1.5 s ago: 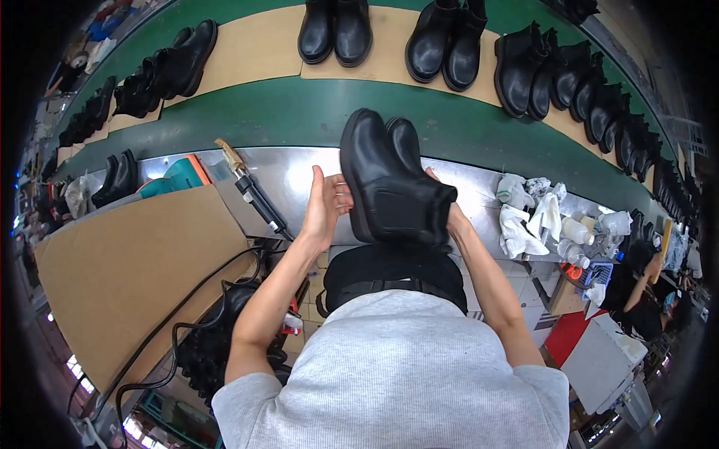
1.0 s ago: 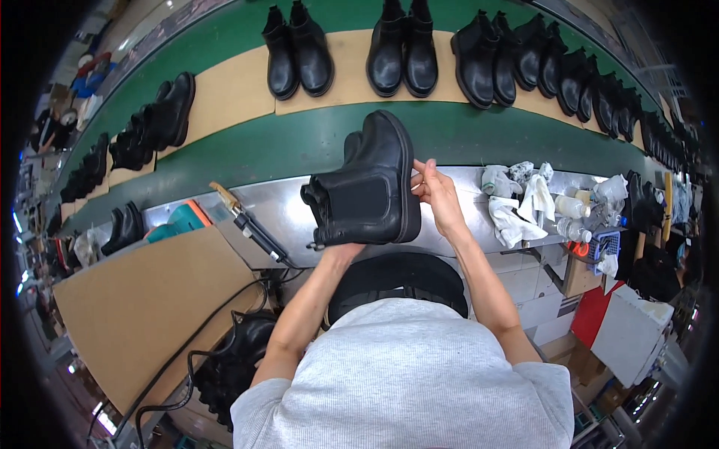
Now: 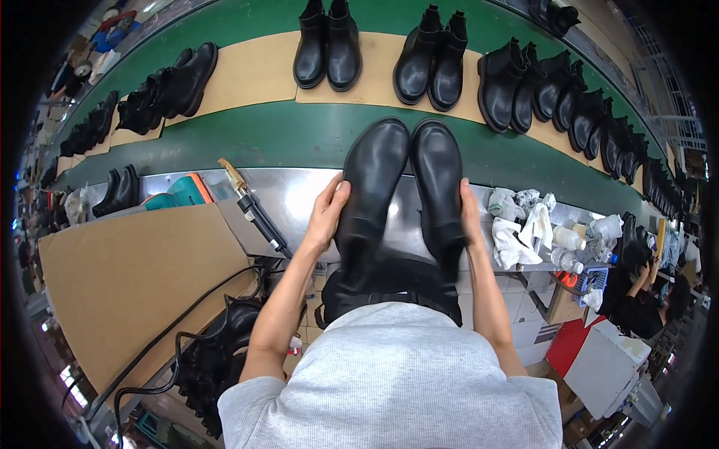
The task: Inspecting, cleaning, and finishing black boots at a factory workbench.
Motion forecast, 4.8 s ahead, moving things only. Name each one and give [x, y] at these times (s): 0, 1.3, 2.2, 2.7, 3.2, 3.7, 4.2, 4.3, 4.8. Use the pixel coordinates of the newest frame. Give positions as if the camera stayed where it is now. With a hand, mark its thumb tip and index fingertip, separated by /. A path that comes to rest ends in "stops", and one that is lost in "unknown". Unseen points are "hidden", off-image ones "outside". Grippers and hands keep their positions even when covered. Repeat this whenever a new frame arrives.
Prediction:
black ankle boot: [368, 196] [364, 190] [350, 212] [338, 212] [354, 200] [349, 197] [267, 132] [233, 92] [218, 58]
black ankle boot: [439, 193] [413, 192] [433, 214] [456, 214] [432, 272] [391, 204] [302, 142] [267, 98] [238, 67]
left hand: [348, 191]/[351, 175] [348, 189]/[354, 189] [354, 169]/[360, 146] [335, 178]/[355, 162] [462, 200]/[458, 155] [378, 244]/[360, 236] [267, 156]/[265, 151] [236, 109]/[224, 115] [324, 22]/[312, 19]
right hand: [461, 182]/[442, 186] [436, 187]/[419, 191] [443, 179]/[417, 162] [484, 186]/[443, 158] [443, 225]/[416, 206] [388, 195]/[412, 178] [434, 196]/[436, 203] [443, 208]/[443, 230] [442, 217]/[442, 255]

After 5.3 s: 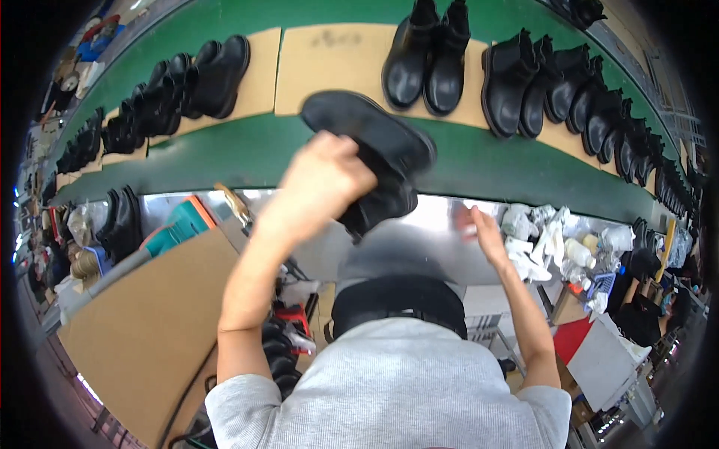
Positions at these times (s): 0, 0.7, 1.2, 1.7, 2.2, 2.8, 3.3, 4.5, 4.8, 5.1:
black ankle boot: [368, 132] [393, 224] [366, 177] [367, 196] [365, 233] [390, 219] [380, 163] [361, 228] [370, 266] [370, 285]
black ankle boot: [382, 202] [411, 177] [393, 216] [417, 199] [449, 216] [452, 203] [430, 159] [430, 224] [456, 249] [461, 268]
left hand: [354, 191]/[357, 188] [325, 216]/[359, 216] [365, 203]/[399, 207] [334, 195]/[373, 181] [373, 222]/[398, 212] [376, 240]/[359, 186] [352, 167]/[370, 179] [370, 197]/[347, 173] [365, 208]/[385, 183] [369, 216]/[395, 194]
right hand: [474, 208]/[460, 214] [436, 201]/[407, 211] [464, 207]/[431, 199] [460, 197]/[450, 184] [466, 187]/[432, 192] [469, 195]/[475, 198] [460, 165]/[434, 168] [414, 198]/[430, 169] [464, 201]/[438, 183] [480, 216]/[445, 199]

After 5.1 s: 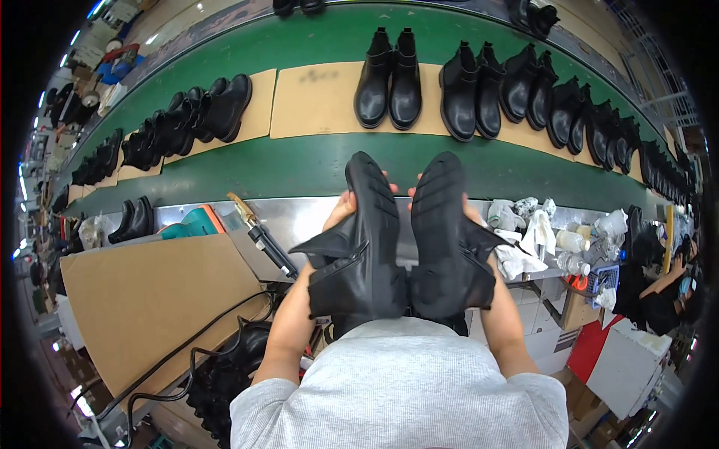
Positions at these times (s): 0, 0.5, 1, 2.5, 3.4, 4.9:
black ankle boot: [359, 241] [486, 260] [486, 260] [486, 260] [486, 260] [395, 224]
black ankle boot: [446, 238] [439, 244] [449, 216] [454, 191] [435, 222] [435, 222]
spray gun with white cup: [607, 232] [607, 232] [607, 232] [603, 256] [587, 255] [553, 261]
left hand: [358, 190]/[381, 178] [417, 298]/[462, 228] [486, 203]/[476, 179] [475, 163]/[463, 158] [495, 267]/[492, 251] [363, 209]/[350, 210]
right hand: [456, 188]/[425, 182] [454, 213]/[442, 205] [592, 248]/[598, 245] [561, 290]/[562, 266] [553, 274]/[543, 265] [522, 289]/[511, 276]

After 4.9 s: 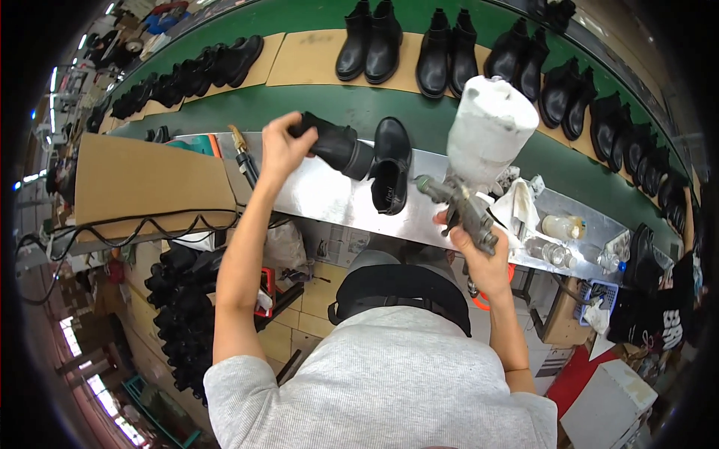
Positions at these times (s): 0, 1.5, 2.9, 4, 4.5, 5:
black ankle boot: [335, 146] [352, 151] [264, 48] [253, 41] stops
black ankle boot: [390, 165] [390, 165] [288, 49] [278, 49] stops
black ankle boot: [383, 44] [383, 44] [383, 44] [342, 162] [370, 151] [334, 112]
black ankle boot: [354, 43] [354, 43] [354, 43] [354, 43] [416, 139] [364, 157]
spray gun with white cup: [474, 180] [622, 242] hidden [610, 234] stops
left hand: [313, 132]/[303, 132] [325, 201]/[320, 197] [277, 61]/[266, 61] [331, 156]/[317, 159] [298, 112]/[344, 130] [350, 134]/[370, 135]
right hand: [454, 230]/[447, 216] [598, 258]/[595, 259] [454, 89]/[465, 71] [397, 163]/[403, 154] [403, 159]/[380, 163] [408, 132]/[396, 143]

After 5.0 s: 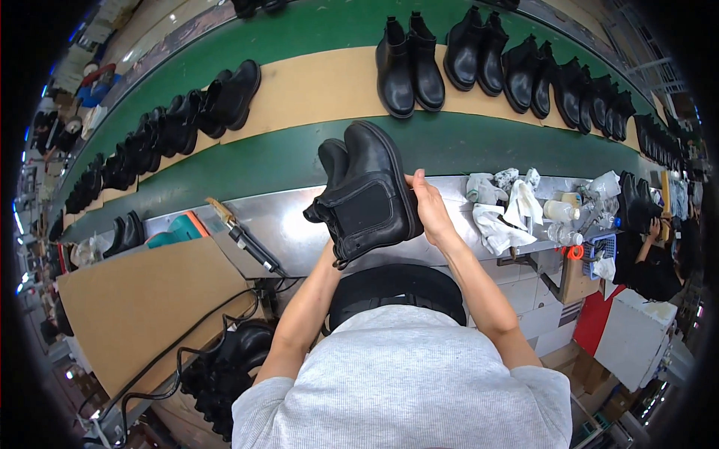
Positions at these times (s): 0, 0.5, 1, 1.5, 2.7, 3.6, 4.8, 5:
black ankle boot: [334, 163] [338, 195] [325, 209] stops
black ankle boot: [368, 196] [386, 193] [415, 198] [424, 206] [421, 210] [425, 207] stops
blue pen-like tool: hidden hidden hidden hidden [524, 302] [457, 265] [436, 257] [435, 257]
left hand: [360, 185]/[381, 180] [321, 185]/[334, 193] [403, 231]/[397, 227] [403, 235]/[402, 225] [397, 244]/[396, 237] [412, 262]/[389, 242] [411, 243]/[413, 239] [409, 242]/[413, 239]
right hand: [423, 172]/[403, 178] [402, 199]/[406, 192] [422, 217]/[447, 197] [453, 234]/[478, 200] [524, 313]/[529, 306] [459, 278]/[458, 260] [440, 270]/[442, 239] [440, 269]/[442, 239]

